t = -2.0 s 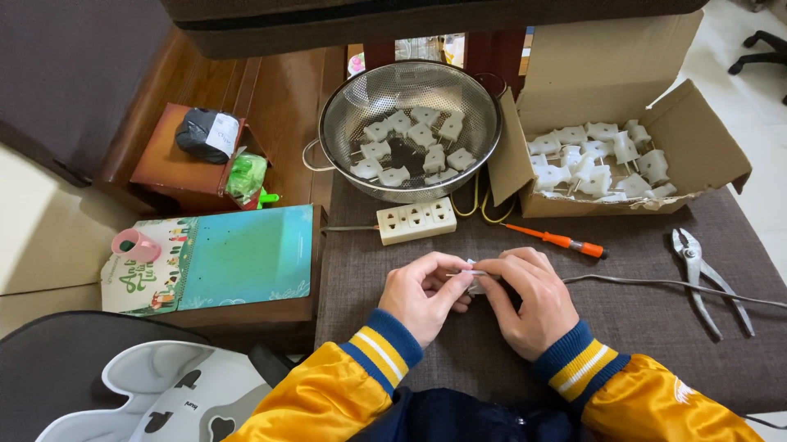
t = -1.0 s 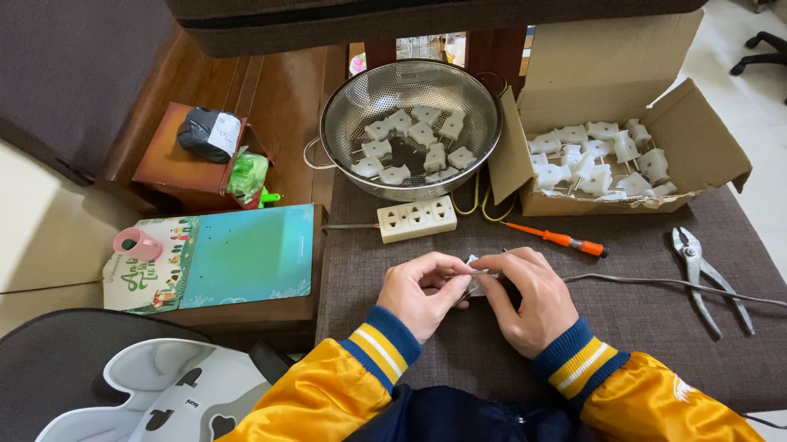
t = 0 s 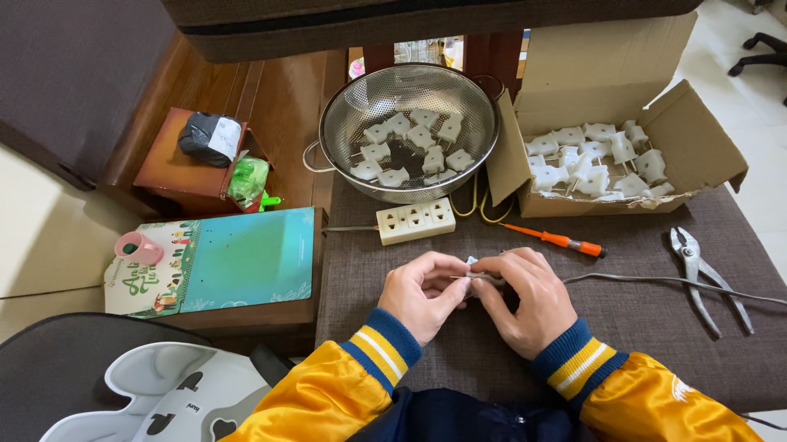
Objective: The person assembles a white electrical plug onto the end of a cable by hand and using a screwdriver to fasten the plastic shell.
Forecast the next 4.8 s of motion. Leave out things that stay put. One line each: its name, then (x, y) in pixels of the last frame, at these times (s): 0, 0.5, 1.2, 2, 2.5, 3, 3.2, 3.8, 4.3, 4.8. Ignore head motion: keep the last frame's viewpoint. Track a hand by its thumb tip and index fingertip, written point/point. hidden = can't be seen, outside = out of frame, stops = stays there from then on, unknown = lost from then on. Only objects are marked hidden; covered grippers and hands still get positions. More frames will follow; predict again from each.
gray power cable: (633, 279) (633, 279) (635, 279) (633, 279) (629, 278) (634, 286) (635, 289) (639, 295) stops
right hand: (477, 282)/(475, 271) (477, 281)/(476, 276) (476, 280)/(473, 270) (477, 280)/(475, 273) (477, 280)/(477, 278) (491, 260)/(490, 257) (486, 257)/(487, 256) (481, 258)/(480, 258) (482, 255)/(480, 253) (484, 259)/(483, 259)

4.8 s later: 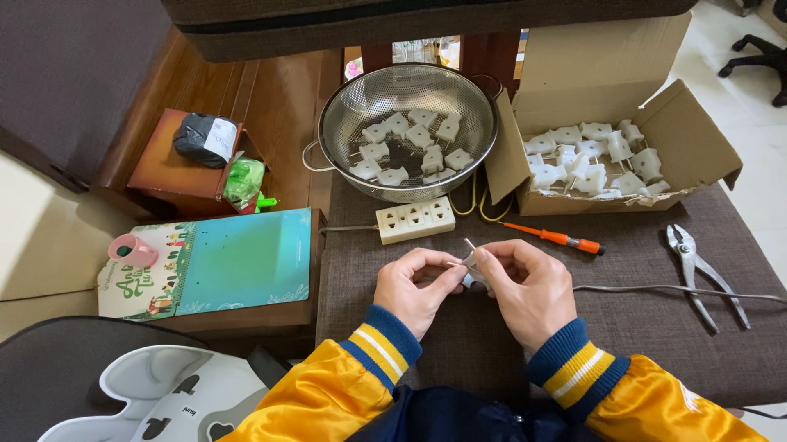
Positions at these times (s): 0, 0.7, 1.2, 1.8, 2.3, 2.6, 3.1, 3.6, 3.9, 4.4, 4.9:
white plug body with metal prongs: (472, 273) (469, 274) (464, 274) (463, 275) (464, 283) (462, 286) (461, 284) (459, 279) (459, 277) stops
white plug cover shell: (471, 258) (471, 258) (471, 258) (471, 258) (471, 258) (471, 258) (471, 258) (471, 258) (471, 258) (471, 258) (488, 265)
left hand: (466, 270)/(460, 264) (460, 265)/(462, 255) (457, 266)/(462, 254) (458, 269)/(462, 262) (461, 266)/(459, 272) (464, 261)/(460, 276) (464, 260)/(462, 282) (461, 257)/(457, 276) (463, 262)/(458, 274) (460, 256)/(452, 268) (459, 259)/(453, 269)
right hand: (480, 255)/(479, 255) (475, 258)/(473, 256) (469, 264)/(471, 257) (468, 267)/(471, 259) (470, 268)/(467, 263) (470, 273)/(465, 268) (466, 277)/(466, 271) (471, 278)/(468, 274) (474, 280)/(471, 281) (476, 278)/(465, 272) (500, 266)/(512, 246)

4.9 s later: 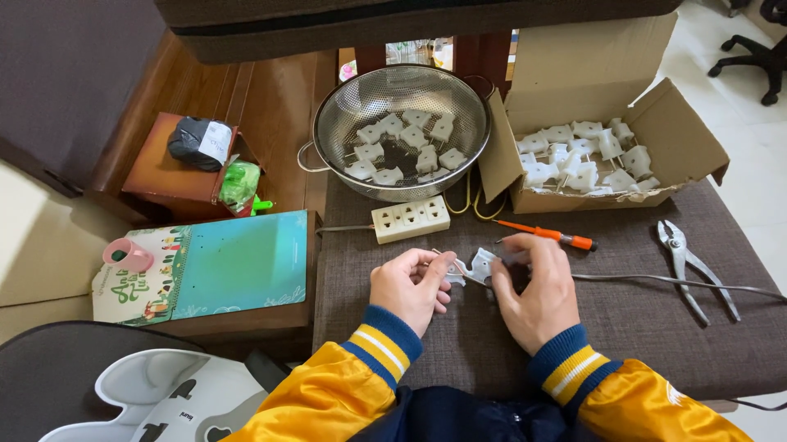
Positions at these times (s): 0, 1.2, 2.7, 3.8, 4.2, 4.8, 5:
white plug cover shell: (483, 264) (507, 262) (473, 261) (462, 271) stops
left hand: (455, 258)/(450, 268) (446, 245)/(447, 265) (457, 260)/(455, 272) (454, 254)/(451, 273) stops
right hand: (496, 265)/(507, 245) (503, 261)/(495, 247) (481, 269)/(472, 254) (467, 288)/(462, 279) stops

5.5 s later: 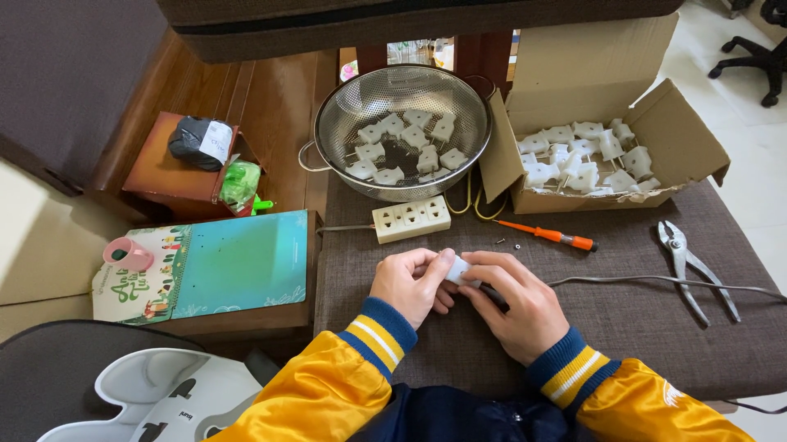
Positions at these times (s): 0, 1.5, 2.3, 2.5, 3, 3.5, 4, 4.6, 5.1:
white plug body with metal prongs: (454, 270) (460, 263) (451, 254) (447, 250) (455, 250) (454, 250) (464, 263) (474, 261) (489, 259)
white plug cover shell: (456, 268) (465, 259) (453, 251) (450, 249) (457, 249) (456, 249) (467, 261) (477, 260) (492, 258)
gray power cable: (623, 279) (628, 274) (624, 279) (631, 278) (624, 304) (620, 301) (630, 286) (645, 284) (655, 280)
small metal nut: (516, 246) (516, 246) (516, 246) (516, 246) hidden hidden hidden (540, 253) (541, 253)
left hand: (452, 252)/(455, 278) (469, 278)/(461, 265) (459, 256)/(449, 254) (456, 254)/(445, 254) (461, 256)/(449, 255) (459, 256)/(445, 259) (471, 268)/(457, 270) (482, 264)/(465, 265) (500, 265)/(476, 262)
right hand: (466, 287)/(466, 277) (477, 275)/(474, 271) (558, 256)/(561, 253) (535, 264)/(534, 245) (523, 269)/(519, 250) (521, 267)/(513, 247) (526, 262)/(530, 251) (543, 254)/(550, 254) (543, 255)/(550, 255)

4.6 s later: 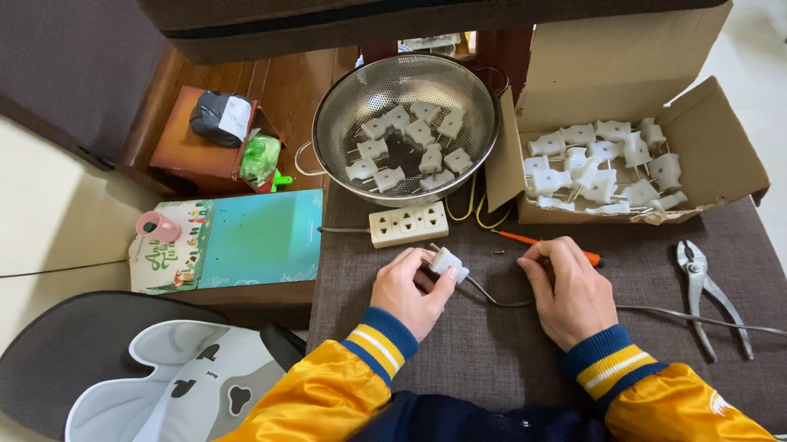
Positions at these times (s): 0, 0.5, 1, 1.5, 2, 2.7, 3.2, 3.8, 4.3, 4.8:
white plug body with metal prongs: (448, 265) (462, 264) stops
white plug cover shell: (450, 264) (465, 263) (466, 261) (467, 262) (465, 259) (466, 265) stops
gray power cable: (621, 307) (632, 303) (636, 303) (634, 301) stops
small metal nut: (520, 259) (519, 260) (521, 258) (524, 260) (483, 271) (476, 271) (475, 273) hidden hidden hidden
left hand: (454, 269)/(439, 268) (471, 273)/(450, 265) (472, 271)/(452, 264) (473, 274)/(453, 267) (473, 276)/(455, 267) (475, 282)/(459, 275) (472, 278)/(461, 276) stops
right hand: (524, 260)/(532, 260) (523, 261)/(530, 262) (526, 261)/(532, 261) (527, 262)/(534, 262) (486, 273)/(486, 275) (480, 276)/(482, 275) (485, 277)/(484, 274) (481, 277)/(482, 273) (481, 281)/(482, 275) (477, 282)/(487, 271)

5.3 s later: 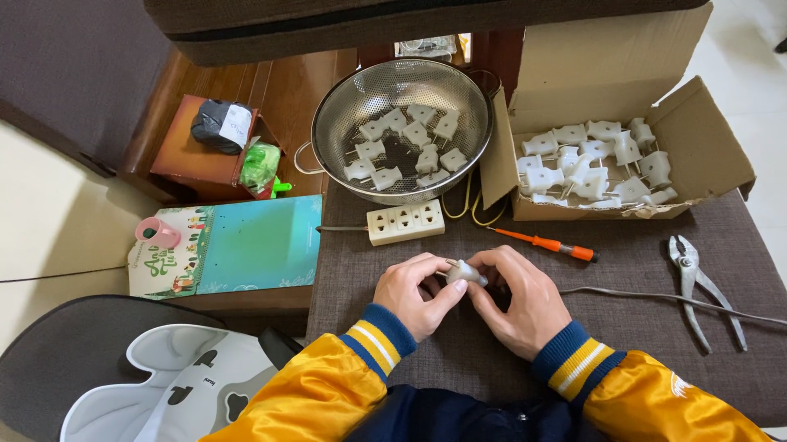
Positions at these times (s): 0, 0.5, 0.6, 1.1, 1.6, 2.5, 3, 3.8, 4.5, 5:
white plug body with metal prongs: (462, 271) (462, 272) (462, 273) (461, 271) (450, 260) (416, 241) (448, 255) (465, 262) (481, 251) (480, 250)
white plug cover shell: (467, 269) (467, 270) (467, 270) (464, 269) (453, 258) (419, 240) (450, 254) (463, 260) (479, 249) (478, 249)
gray power cable: (621, 292) (621, 293) (621, 293) (620, 294) (618, 292) (609, 305) (619, 304) (621, 305) (627, 308) (626, 310)
small metal screw: (495, 249) (495, 249) (495, 249) (495, 249) (495, 249) (495, 249) (493, 252) (477, 259) hidden hidden
left hand: (463, 283)/(455, 275) (464, 284)/(457, 276) (463, 283)/(457, 277) (463, 284)/(456, 276) (453, 264)/(449, 256) (409, 243)/(416, 242) (446, 256)/(455, 240) (459, 261)/(467, 243) (473, 250)/(472, 227) (486, 270)/(474, 240)
right hand: (469, 286)/(471, 268) (468, 284)/(469, 266) (468, 283)/(469, 267) (470, 279)/(469, 265) (472, 275)/(470, 263) (508, 264)/(508, 236) (501, 262)/(499, 254) (480, 265)/(476, 264) (487, 261)/(480, 260) (486, 259)/(483, 260)

